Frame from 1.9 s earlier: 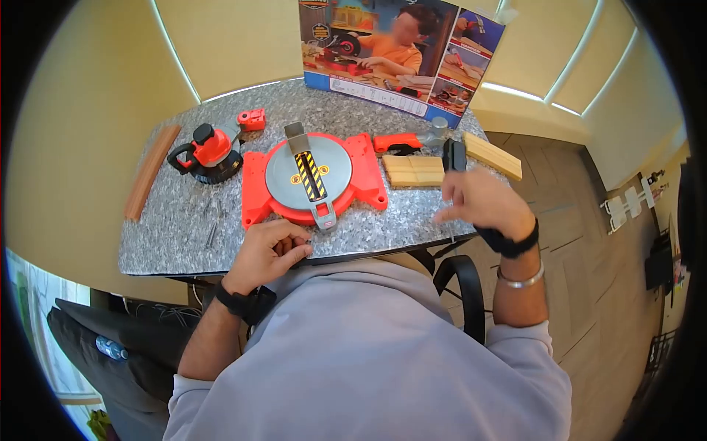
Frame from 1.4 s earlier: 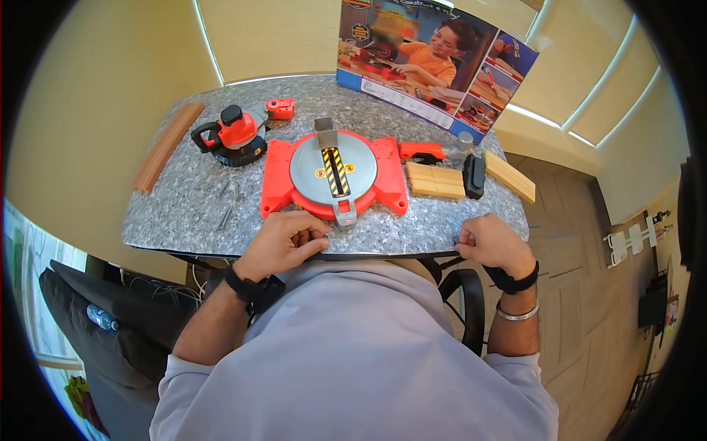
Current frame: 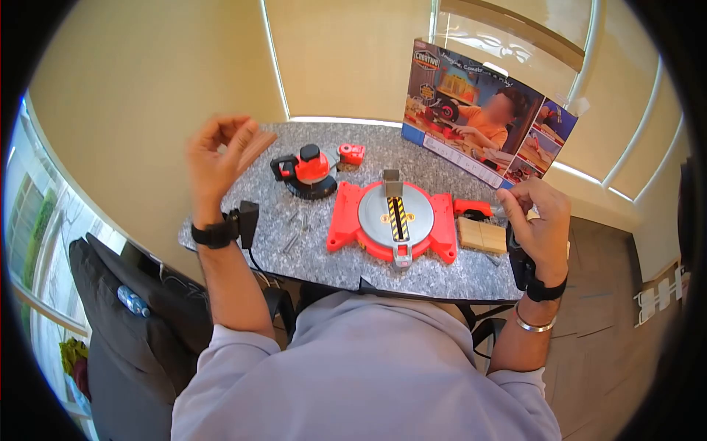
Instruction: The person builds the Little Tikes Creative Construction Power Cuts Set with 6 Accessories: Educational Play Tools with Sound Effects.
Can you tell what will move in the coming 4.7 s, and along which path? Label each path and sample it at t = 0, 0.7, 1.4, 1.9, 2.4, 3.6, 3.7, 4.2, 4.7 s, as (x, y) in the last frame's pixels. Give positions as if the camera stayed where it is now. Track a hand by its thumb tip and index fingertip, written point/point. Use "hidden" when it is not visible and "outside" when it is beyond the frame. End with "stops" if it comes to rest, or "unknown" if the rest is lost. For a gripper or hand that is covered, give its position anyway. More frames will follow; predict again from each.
red and black toy saw head: (313, 172) (313, 172) (313, 172) (313, 172) (312, 172) (383, 145) (387, 151) (442, 120) (431, 121)
left hand: (250, 122)/(245, 116) (270, 124)/(262, 103) (310, 143)/(303, 134) (309, 143)/(301, 134) (288, 173)/(276, 160) (400, 225)/(397, 217) (404, 230)/(402, 222) (371, 164)/(345, 92) (395, 159)/(387, 132)
right hand: (503, 190)/(513, 196) (483, 203)/(511, 148) (497, 191)/(497, 183) (493, 193)/(496, 186) (469, 206)/(476, 199) (409, 199)/(395, 148) (408, 199)/(397, 150) (430, 152)/(435, 125) (437, 141)/(433, 121)

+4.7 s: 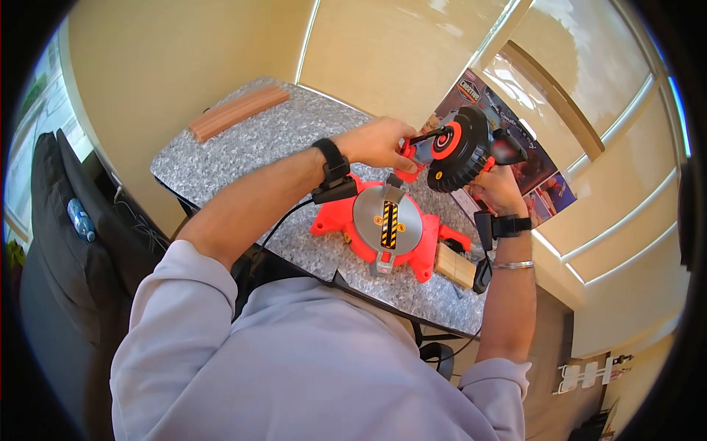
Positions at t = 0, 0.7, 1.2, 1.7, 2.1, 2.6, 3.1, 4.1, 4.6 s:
red and black toy saw head: (460, 149) (443, 163) (441, 171) (438, 183) (436, 182) (433, 181) (431, 183) (420, 208) (429, 188)
left hand: (415, 169)/(414, 141) (402, 179)/(406, 159) (402, 178)/(411, 166) (398, 183)/(403, 170) (401, 183)/(404, 171) (399, 183)/(404, 172) (401, 186)/(407, 173) (387, 180)/(405, 172) (355, 198)/(384, 168)
right hand: (460, 169)/(463, 150) (449, 188)/(452, 158) (448, 197)/(447, 179) (450, 212)/(446, 192) (445, 207)/(445, 185) (452, 208)/(449, 205) (444, 208)/(442, 193) (429, 234)/(425, 200) (427, 230)/(435, 209)

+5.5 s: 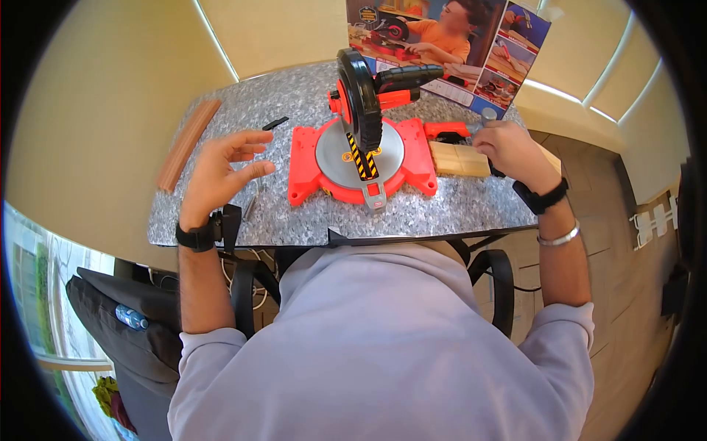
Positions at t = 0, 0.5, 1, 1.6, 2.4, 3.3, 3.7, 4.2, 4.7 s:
small black fence piece: (449, 138) (448, 141) (449, 140) (418, 128) (395, 120) (397, 135) stops
left hand: (271, 166)/(270, 134) (292, 177)/(293, 144) (302, 185)/(302, 152) (311, 191)/(312, 155) (310, 196)/(312, 162) (312, 197)/(315, 161) (314, 198)/(315, 162) (294, 158)/(292, 140) (272, 125)/(270, 118)
right hand: (480, 142)/(480, 139) (458, 131)/(452, 130) (461, 133)/(459, 130) (433, 129)/(425, 118) (418, 117)/(409, 106) (419, 130)/(415, 125) (419, 130)/(413, 127) (414, 146)/(411, 133) (426, 167)/(425, 152)

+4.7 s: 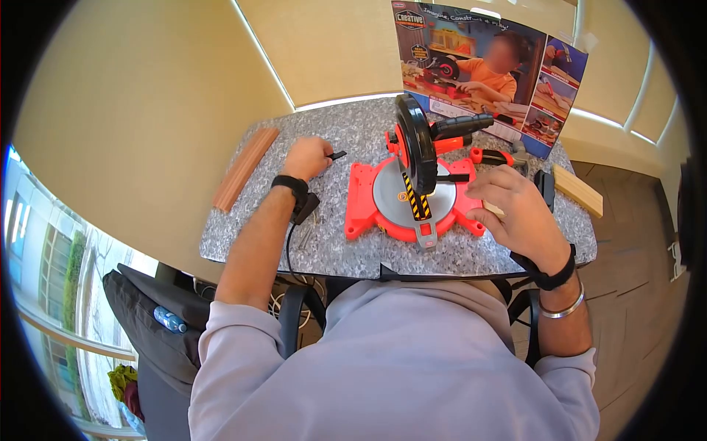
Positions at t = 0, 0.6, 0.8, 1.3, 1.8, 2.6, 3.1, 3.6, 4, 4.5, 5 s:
small black fence piece: (336, 155) (373, 173) (380, 179) stops
wide toy wood block: (494, 209) (494, 209) (494, 209) (494, 209) (494, 209) (494, 209) (502, 203) (465, 211) (413, 204) (416, 196) (410, 198)
left hand: (330, 159)/(328, 151) (357, 173)/(364, 165) (363, 176)/(369, 168) (363, 176)/(369, 170) (360, 175)/(369, 173) (375, 193)/(370, 179) (384, 212)/(374, 178) (385, 221)/(374, 176) (396, 223)/(396, 183) (396, 209)/(394, 179) (396, 208)/(392, 180)
right hand: (475, 211)/(475, 197) (480, 216)/(481, 205) (480, 213)/(482, 205) (470, 220)/(475, 209) (463, 225)/(467, 213) (514, 185)/(518, 170) (508, 219)/(505, 191) (476, 229)/(470, 195) (426, 227)/(426, 192) (438, 209)/(442, 183) (467, 155)/(495, 120)

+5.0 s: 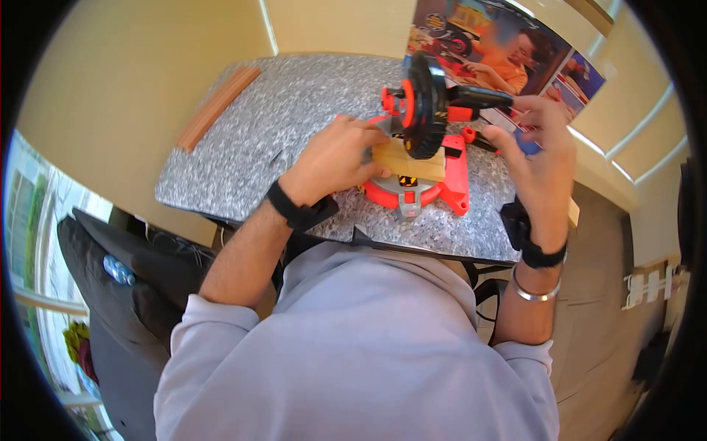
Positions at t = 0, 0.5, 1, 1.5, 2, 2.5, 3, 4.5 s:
red and black toy saw head: (424, 106) (423, 138) (419, 139) (422, 125) (416, 142) (428, 99) stops
wide toy wood block: (409, 160) (353, 167) (351, 171) (354, 169) (373, 166) (417, 170) (424, 193) (355, 202)
left hand: (383, 169)/(383, 139) (378, 171)/(378, 146) (380, 173)/(378, 153) (378, 174)/(378, 151) (379, 171)/(381, 147) (387, 184)/(390, 148) (379, 222)/(396, 155) (357, 243)/(350, 165)
right hand: (483, 129)/(517, 103) (426, 202)/(452, 166) (430, 199)/(447, 168) (457, 149)/(459, 129) (436, 203)/(450, 161) (513, 192)/(522, 175) (502, 210)/(504, 206) (479, 133)/(490, 124)

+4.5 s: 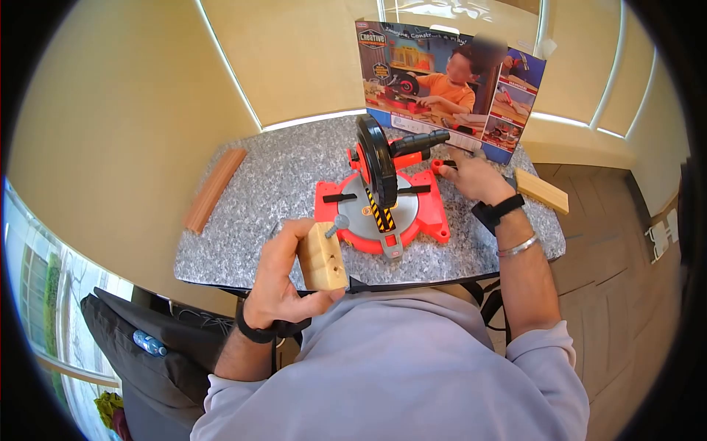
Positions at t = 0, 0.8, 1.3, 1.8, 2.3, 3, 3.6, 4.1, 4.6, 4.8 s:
wide toy wood block: (321, 258) (302, 224) (282, 219) (288, 225) (296, 227) (291, 226) (298, 225) (211, 202) (186, 201) (187, 202)
toy hammer with red and black handle: (451, 166) (485, 168) (519, 145) (504, 215) (460, 210) (402, 239) (483, 189) (447, 151) (492, 151) (477, 167)
gray toy nail: (336, 226) (298, 203) (294, 185) (307, 186) (311, 204) (305, 201) (300, 198) (194, 179) (169, 180) (169, 181)
left hand: (339, 289)/(320, 229) (317, 239)/(291, 193) (319, 228)/(277, 180) (319, 233)/(273, 185) (312, 233)/(282, 194) (326, 230)/(289, 187) (327, 224)/(288, 192) (252, 209)/(212, 172) (238, 198)/(191, 169) (237, 199)/(191, 168)
right hand: (442, 163)/(452, 149) (480, 182)/(490, 160) (485, 204)/(506, 137) (484, 252)/(512, 177) (437, 290)/(466, 188) (403, 275)/(408, 210) (434, 254)/(467, 161) (435, 204)/(441, 162) (489, 156)/(498, 145) (475, 174)/(482, 162)

